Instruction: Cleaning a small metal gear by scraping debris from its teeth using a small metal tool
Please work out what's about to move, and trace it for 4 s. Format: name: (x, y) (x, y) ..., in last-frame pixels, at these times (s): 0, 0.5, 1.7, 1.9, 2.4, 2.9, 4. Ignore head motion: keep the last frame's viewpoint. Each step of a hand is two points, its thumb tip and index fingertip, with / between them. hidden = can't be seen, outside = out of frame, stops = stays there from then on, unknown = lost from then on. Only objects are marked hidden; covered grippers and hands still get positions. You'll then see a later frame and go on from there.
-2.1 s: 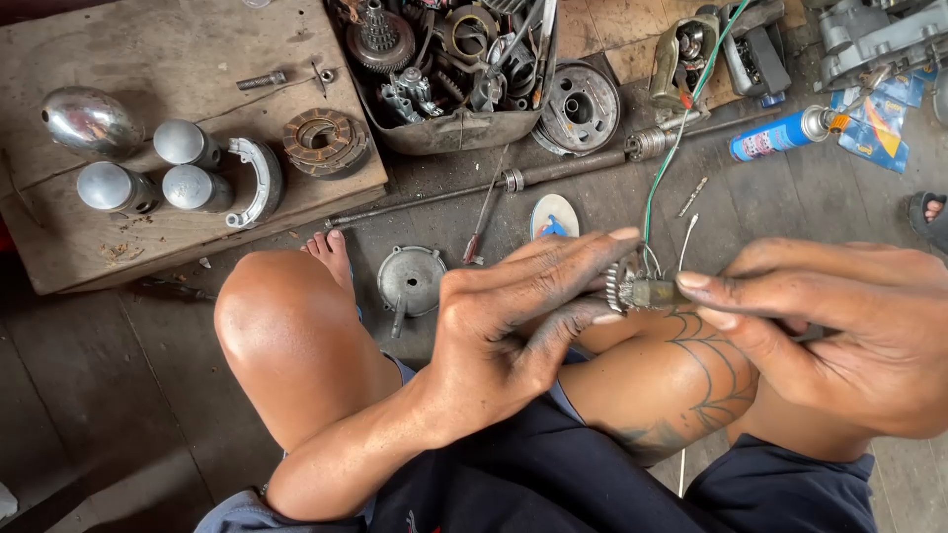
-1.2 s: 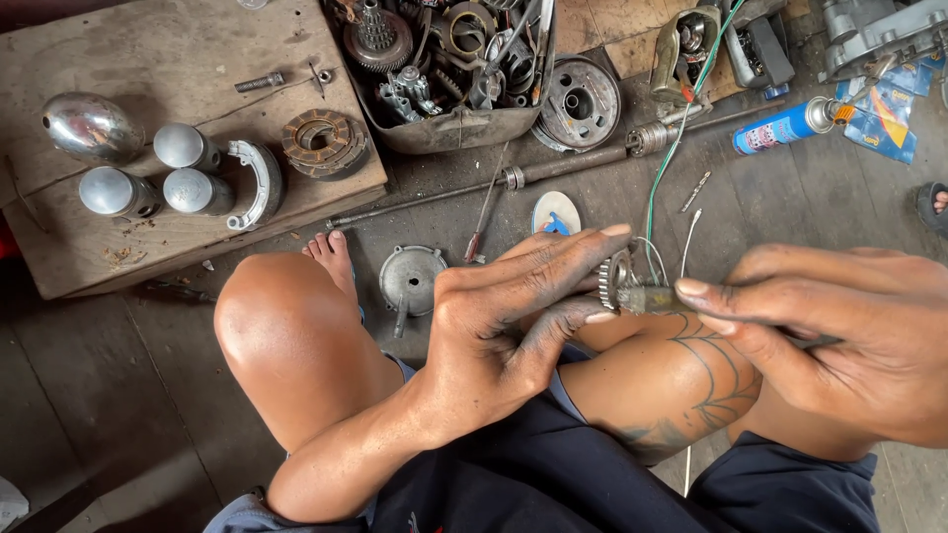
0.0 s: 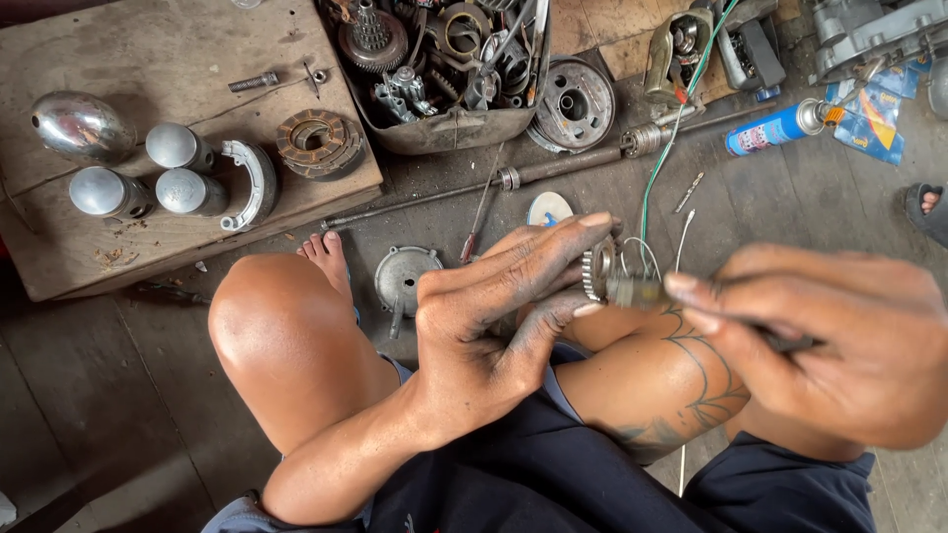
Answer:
left hand: (583, 291)/(593, 222) (588, 293)/(594, 222) (590, 293)/(600, 221) (588, 294)/(602, 227) (588, 291)/(613, 233) stops
right hand: (691, 308)/(682, 291) (705, 290)/(693, 278) (705, 298)/(690, 288) (704, 292)/(689, 278) (709, 303)/(687, 287) (704, 302)/(688, 292) (705, 295)/(689, 280)

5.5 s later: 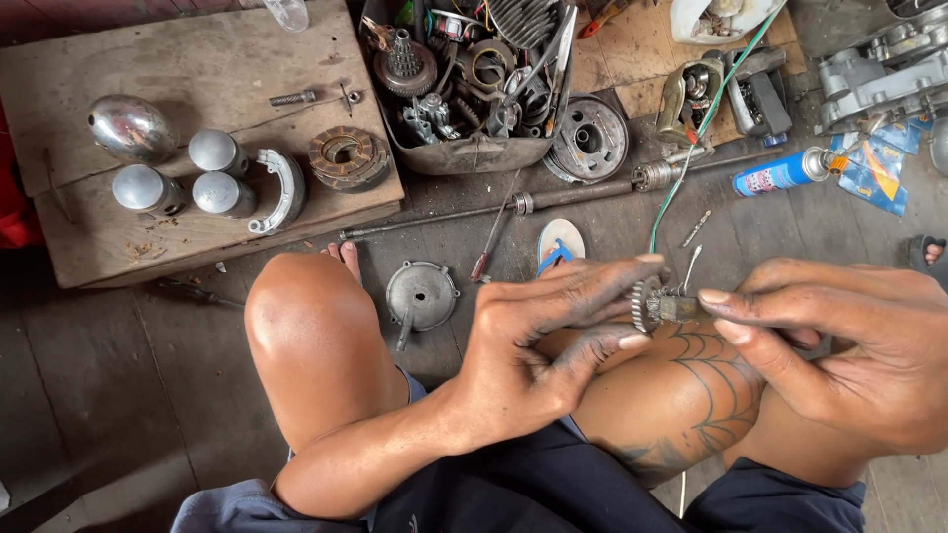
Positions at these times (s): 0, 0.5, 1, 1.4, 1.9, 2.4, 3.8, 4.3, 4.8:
small toothed metal gear: (644, 302) (637, 302) (634, 297) (640, 302) (641, 305) (629, 278) (632, 288) (635, 290) (641, 293)
small wire brush with yellow handle: (726, 315) (726, 317) (725, 315) (725, 317) (726, 318) (768, 304) (726, 316) stops
left hand: (641, 333)/(649, 259) (633, 334)/(640, 259) (625, 325)/(637, 251) (634, 333)/(644, 256) (635, 339)/(648, 264) (624, 313)/(636, 233) (621, 321)/(638, 245) (628, 322)/(644, 246) (628, 321)/(648, 250)
right hand: (724, 318)/(712, 296) (723, 317)/(713, 300) (723, 316)/(718, 298) (720, 313)/(714, 297) (723, 313)/(719, 297) (762, 307)/(758, 289) (718, 315)/(714, 297) (718, 317)/(713, 299) (721, 322)/(715, 302)

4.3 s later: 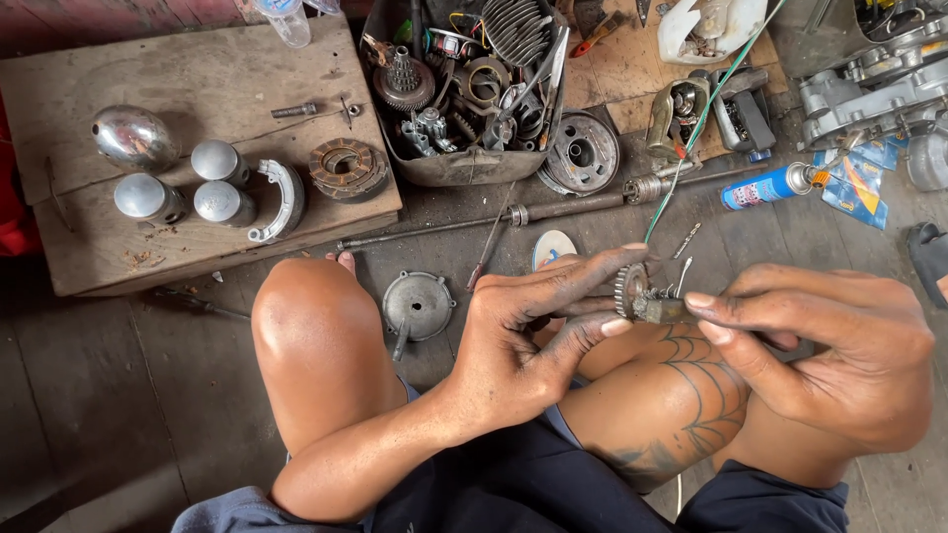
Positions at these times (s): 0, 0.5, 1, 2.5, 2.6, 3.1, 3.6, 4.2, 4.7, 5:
small toothed metal gear: (630, 290) (635, 293) (637, 297) (630, 291) (628, 289) (630, 287) (628, 286) (629, 283) (628, 281) (622, 271)
small wire brush with yellow handle: (714, 317) (716, 321) (719, 315) (726, 297) (720, 307) (724, 300) (719, 308) (719, 299) (718, 292) (734, 278)
left hand: (623, 320)/(637, 249) (623, 319)/(641, 253) (629, 326)/(645, 259) (626, 324)/(635, 249) (621, 317)/(632, 247) (624, 316)/(635, 246) (626, 315)/(637, 246) (626, 314)/(637, 244) (623, 313)/(631, 236) (622, 308)/(614, 224)
right hand: (708, 319)/(702, 301) (710, 324)/(705, 304) (711, 317)/(710, 300) (718, 292)/(714, 286) (714, 306)/(707, 295) (717, 295)/(709, 286) (709, 302)/(706, 298) (714, 296)/(710, 290) (714, 284)/(709, 280) (725, 270)/(725, 259)

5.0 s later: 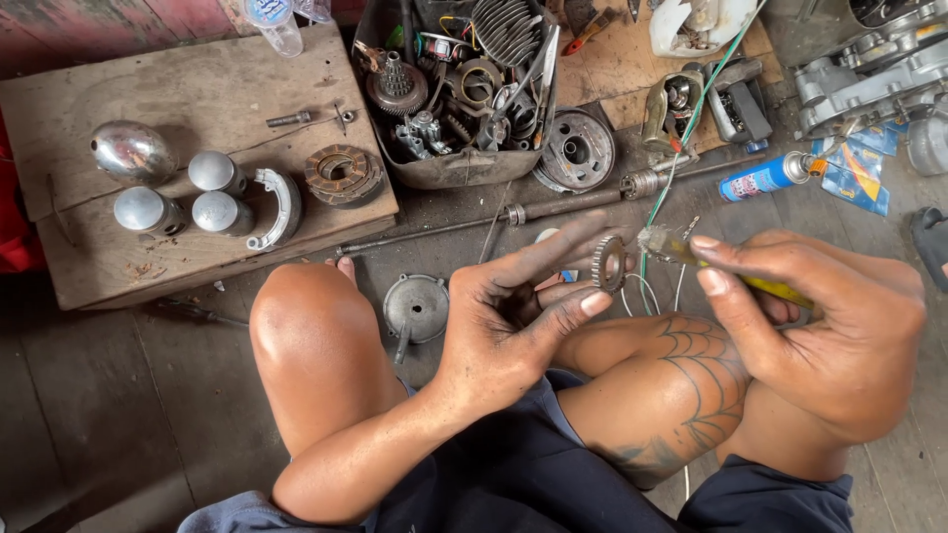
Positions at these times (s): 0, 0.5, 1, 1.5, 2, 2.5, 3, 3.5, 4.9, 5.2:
small toothed metal gear: (607, 265) (608, 263) (616, 270) (625, 277) (622, 275) (619, 278) (614, 275) (616, 276) (625, 281) (623, 280)
small wire brush with yellow handle: (721, 268) (699, 278) (704, 281) (699, 281) (696, 288) (698, 297) (695, 290) (699, 299) (704, 309) (701, 295)
left hand: (608, 302)/(598, 219) (610, 297)/(605, 234) (615, 302)/(617, 239) (624, 312)/(626, 247) (621, 308)/(624, 240) (616, 311)/(621, 241) (617, 309)/(620, 239) (617, 310)/(620, 241) (620, 315)/(630, 244) (621, 314)/(628, 247)
right hand: (712, 260)/(711, 249) (690, 271)/(687, 276) (691, 274)/(694, 279) (688, 279)/(686, 280) (684, 282)/(685, 287) (689, 296)/(684, 282) (683, 287)/(684, 284) (689, 298)/(685, 287) (690, 312)/(687, 297) (694, 295)/(691, 282)

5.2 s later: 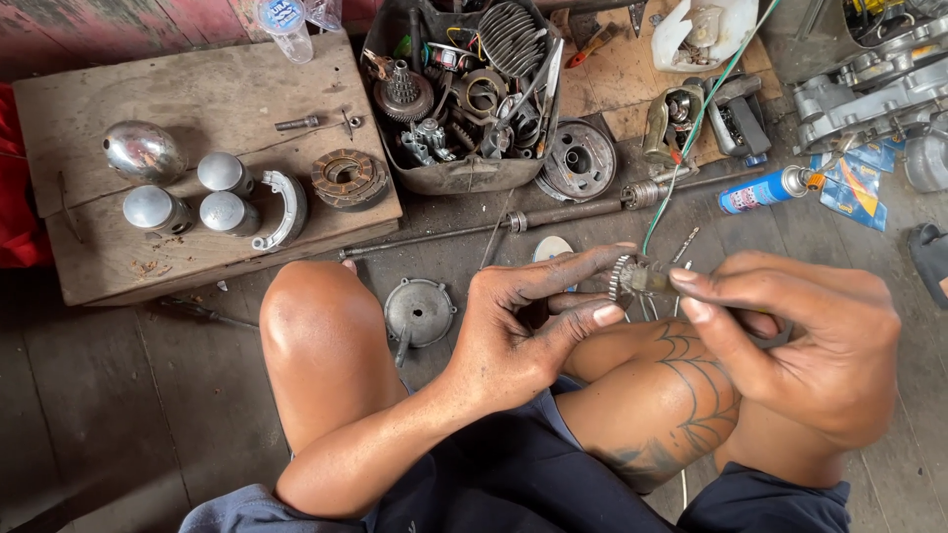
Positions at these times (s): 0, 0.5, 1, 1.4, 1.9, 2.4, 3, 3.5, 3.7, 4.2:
small wire brush with yellow handle: (698, 296) (699, 306) (699, 310) (700, 312) (701, 301) (705, 303) (704, 299) (700, 318) (702, 315) (698, 324)
right hand: (691, 296)/(688, 283) (689, 303)/(687, 291) (687, 312)/(685, 300) (692, 314)/(695, 301) (691, 295)/(687, 294) (698, 299)/(695, 294) (694, 297)/(692, 294) (687, 320)/(686, 304) (690, 316)/(690, 302) (691, 324)/(691, 310)

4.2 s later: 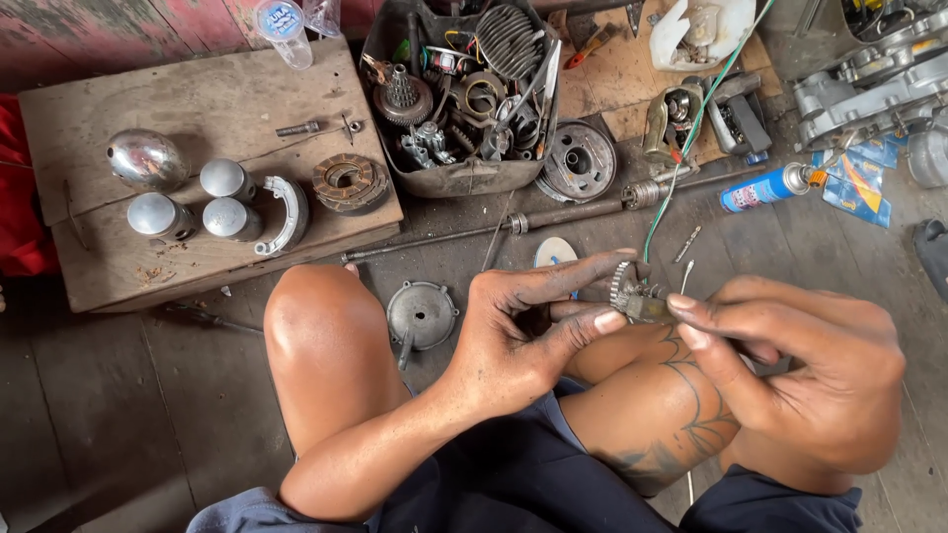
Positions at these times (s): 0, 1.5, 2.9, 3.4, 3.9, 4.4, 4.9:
small wire brush with yellow handle: (696, 323) (703, 307) (696, 299) (701, 293) (698, 303) (692, 300) (704, 288)
right hand: (689, 323)/(690, 309) (693, 304)/(689, 299) (681, 295)/(683, 293) (693, 288)/(687, 279) (688, 300)/(688, 296) (679, 296)/(678, 291) (694, 284)/(686, 277)

